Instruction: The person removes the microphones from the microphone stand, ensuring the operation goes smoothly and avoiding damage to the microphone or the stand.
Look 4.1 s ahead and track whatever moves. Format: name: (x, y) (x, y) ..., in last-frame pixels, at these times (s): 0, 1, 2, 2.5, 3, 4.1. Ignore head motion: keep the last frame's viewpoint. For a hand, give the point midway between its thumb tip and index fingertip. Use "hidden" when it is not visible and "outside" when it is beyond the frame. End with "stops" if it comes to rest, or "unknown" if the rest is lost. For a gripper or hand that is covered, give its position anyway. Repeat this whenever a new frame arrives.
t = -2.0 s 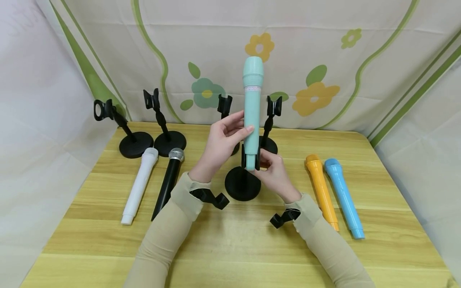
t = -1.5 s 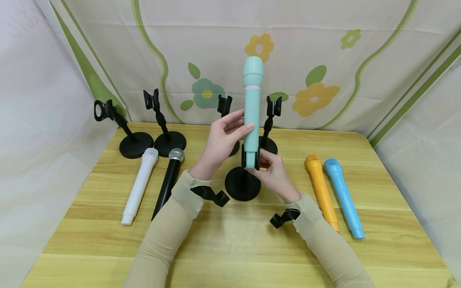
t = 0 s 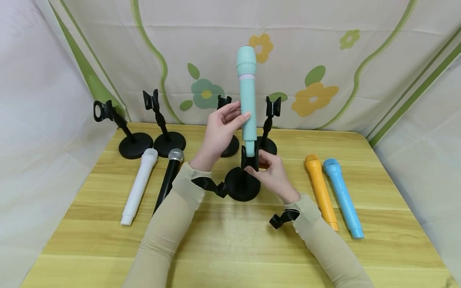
mint green microphone: (249, 102) (246, 95) (230, 93) (222, 101) (211, 117) (198, 144)
left hand: (247, 106) (244, 100) (231, 102) (223, 112) (215, 126) (202, 151)

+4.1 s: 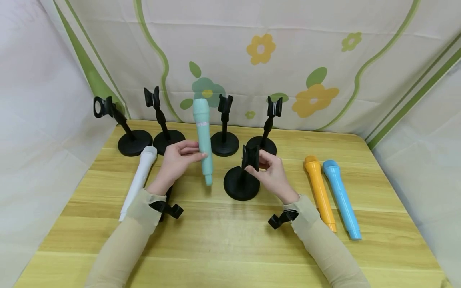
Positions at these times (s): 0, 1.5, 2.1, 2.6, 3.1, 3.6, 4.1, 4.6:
mint green microphone: (205, 142) (197, 176) (197, 179) (202, 161) stops
left hand: (202, 150) (195, 178) (195, 175) (194, 171) (214, 150) (245, 152) (250, 153) (251, 155)

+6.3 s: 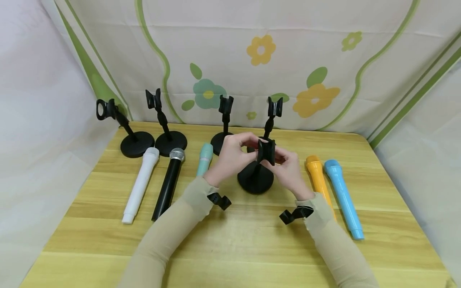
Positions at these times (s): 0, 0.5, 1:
black microphone stand: (259, 167) (281, 155) (299, 137)
left hand: (264, 147) (274, 148) (267, 154)
right hand: (262, 155) (284, 141) (302, 122)

